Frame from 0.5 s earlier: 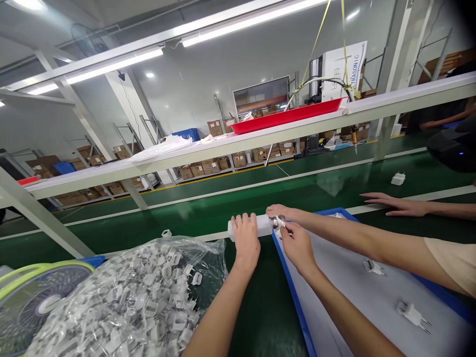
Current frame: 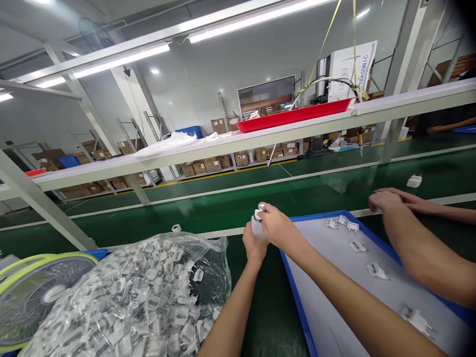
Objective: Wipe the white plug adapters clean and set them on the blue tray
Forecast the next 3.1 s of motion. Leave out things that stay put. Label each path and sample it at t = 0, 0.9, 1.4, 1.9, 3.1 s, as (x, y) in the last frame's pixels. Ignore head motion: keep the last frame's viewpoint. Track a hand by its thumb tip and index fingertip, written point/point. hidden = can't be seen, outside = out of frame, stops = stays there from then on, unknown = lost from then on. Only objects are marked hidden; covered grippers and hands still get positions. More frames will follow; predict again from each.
folded white wiping cloth: (259, 213) (301, 297) (304, 304) (307, 311) (304, 310)
white plug adapter: hidden hidden hidden (214, 274) (267, 304)
left hand: (266, 228)/(261, 225) (225, 282)/(230, 267) (210, 276)/(206, 268) (214, 280)/(216, 270) (262, 317)/(261, 293)
right hand: (253, 220)/(254, 215) (305, 301)/(309, 295) unknown

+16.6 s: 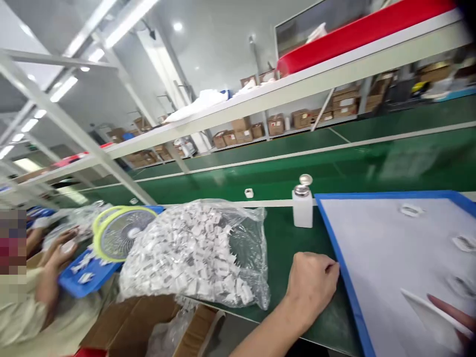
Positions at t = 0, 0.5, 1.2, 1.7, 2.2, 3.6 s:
folded white wiping cloth: hidden hidden (336, 278) (303, 184) (300, 187) (300, 276)
white plug adapter: hidden hidden (303, 276) (306, 285) (302, 286) (289, 279)
left hand: (333, 265)/(337, 275) (230, 264)/(234, 255) (290, 278)/(312, 276) (307, 296)/(305, 271) (300, 297)/(306, 281) (279, 282)/(296, 278)

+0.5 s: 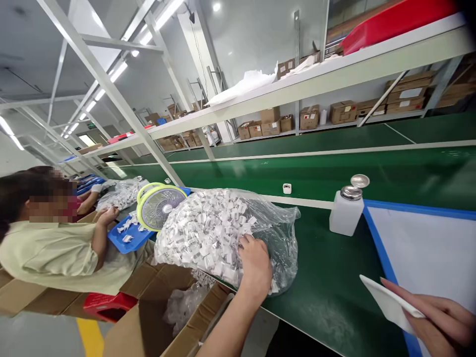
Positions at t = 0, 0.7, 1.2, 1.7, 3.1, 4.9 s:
folded white wiping cloth: hidden (398, 301) (362, 183) (352, 187) (338, 285) (366, 325)
white plug adapter: hidden (342, 285) (345, 296) (339, 295) (322, 283) (347, 289)
left hand: (256, 253)/(260, 246) (326, 284)/(355, 288) (346, 308)/(344, 280) (335, 305)/(344, 291) (310, 284)/(331, 285) (361, 300)/(344, 294)

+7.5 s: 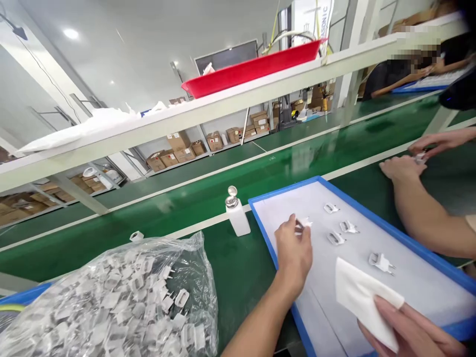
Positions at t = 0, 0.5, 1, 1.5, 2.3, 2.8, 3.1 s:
folded white wiping cloth: hidden hidden hidden (320, 259) (307, 257) (273, 220) (233, 202)
left hand: (305, 229)/(300, 219) (243, 230)/(245, 209) (228, 236)/(238, 204) (229, 235)/(236, 204) (231, 239)/(236, 203) (249, 230)/(227, 213) (241, 216)/(237, 214)

